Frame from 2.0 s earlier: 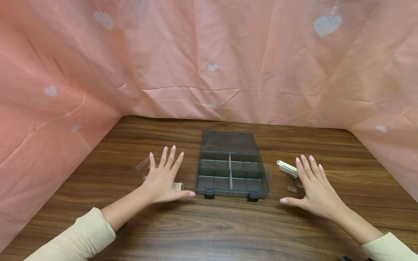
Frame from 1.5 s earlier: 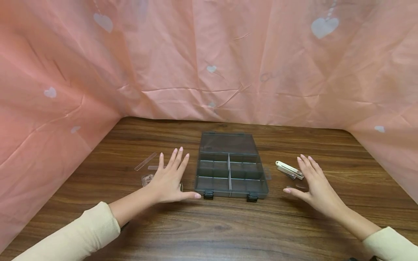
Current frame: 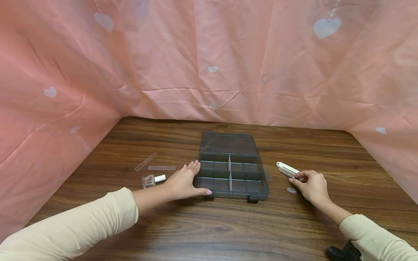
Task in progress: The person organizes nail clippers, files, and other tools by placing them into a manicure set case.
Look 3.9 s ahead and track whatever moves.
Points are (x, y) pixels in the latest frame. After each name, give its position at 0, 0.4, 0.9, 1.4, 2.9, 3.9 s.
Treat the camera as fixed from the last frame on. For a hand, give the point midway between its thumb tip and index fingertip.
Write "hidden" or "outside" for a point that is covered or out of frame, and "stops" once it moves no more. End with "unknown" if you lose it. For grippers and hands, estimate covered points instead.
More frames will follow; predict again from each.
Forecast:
small silver nail clipper: (287, 173) (286, 174) (284, 172) (270, 161) (242, 166) (242, 166)
right hand: (297, 180) (297, 181) (296, 176) (282, 163) (254, 160) (294, 166)

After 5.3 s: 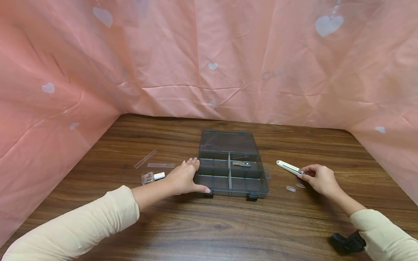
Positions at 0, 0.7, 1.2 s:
large white nail clipper: (289, 167) (287, 161) (273, 154)
right hand: (303, 175) (302, 165) (288, 159)

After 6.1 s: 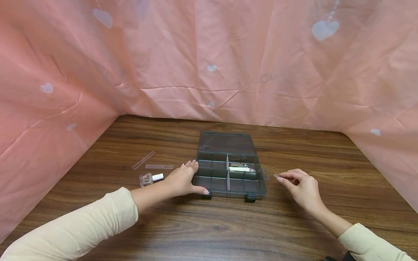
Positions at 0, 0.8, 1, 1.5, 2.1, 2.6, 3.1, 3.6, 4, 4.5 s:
clear artificial nail tip: (277, 176) (243, 180) (239, 185) stops
right hand: (282, 177) (248, 182) (243, 186) (243, 186) (259, 170) (274, 174) (288, 179) (301, 183) (303, 188) (303, 188)

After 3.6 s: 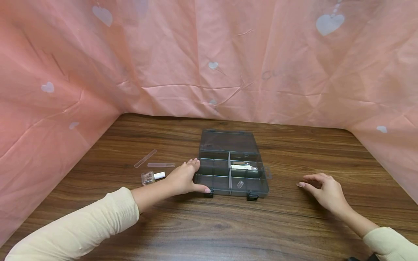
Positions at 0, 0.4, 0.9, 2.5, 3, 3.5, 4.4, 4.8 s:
clear artificial nail tip: (300, 186) (301, 185) (300, 184) (275, 170) (256, 174) (248, 180) (250, 186) (250, 186)
right hand: (304, 182) (306, 186) (306, 186) (281, 172) (263, 176) (253, 181) (255, 169) (257, 168)

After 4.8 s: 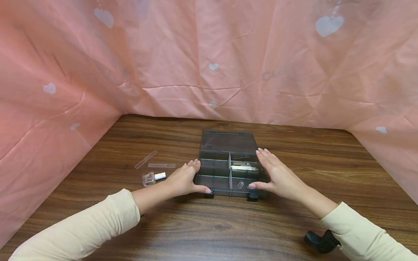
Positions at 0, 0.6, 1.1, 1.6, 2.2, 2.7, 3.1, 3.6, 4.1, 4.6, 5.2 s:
beige nail polish bottle: hidden hidden (175, 190) (175, 190) (173, 188) (173, 188) (173, 187) (173, 186) (175, 184) (178, 177) (197, 165)
left hand: (209, 176) (209, 176) (202, 169) (181, 179) (172, 188) (170, 189) (170, 189) (170, 188) (173, 184) (175, 176) (194, 164)

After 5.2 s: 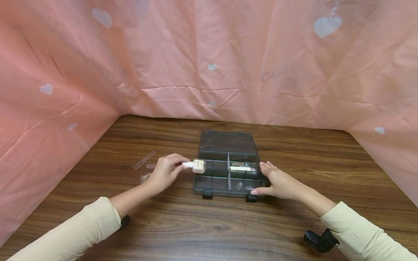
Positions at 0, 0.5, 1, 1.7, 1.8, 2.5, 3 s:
beige nail polish bottle: (195, 166) (211, 160) (219, 160) (218, 162) stops
left hand: (192, 164) (209, 159) (219, 157) (214, 163) (212, 164) (220, 157) (206, 162)

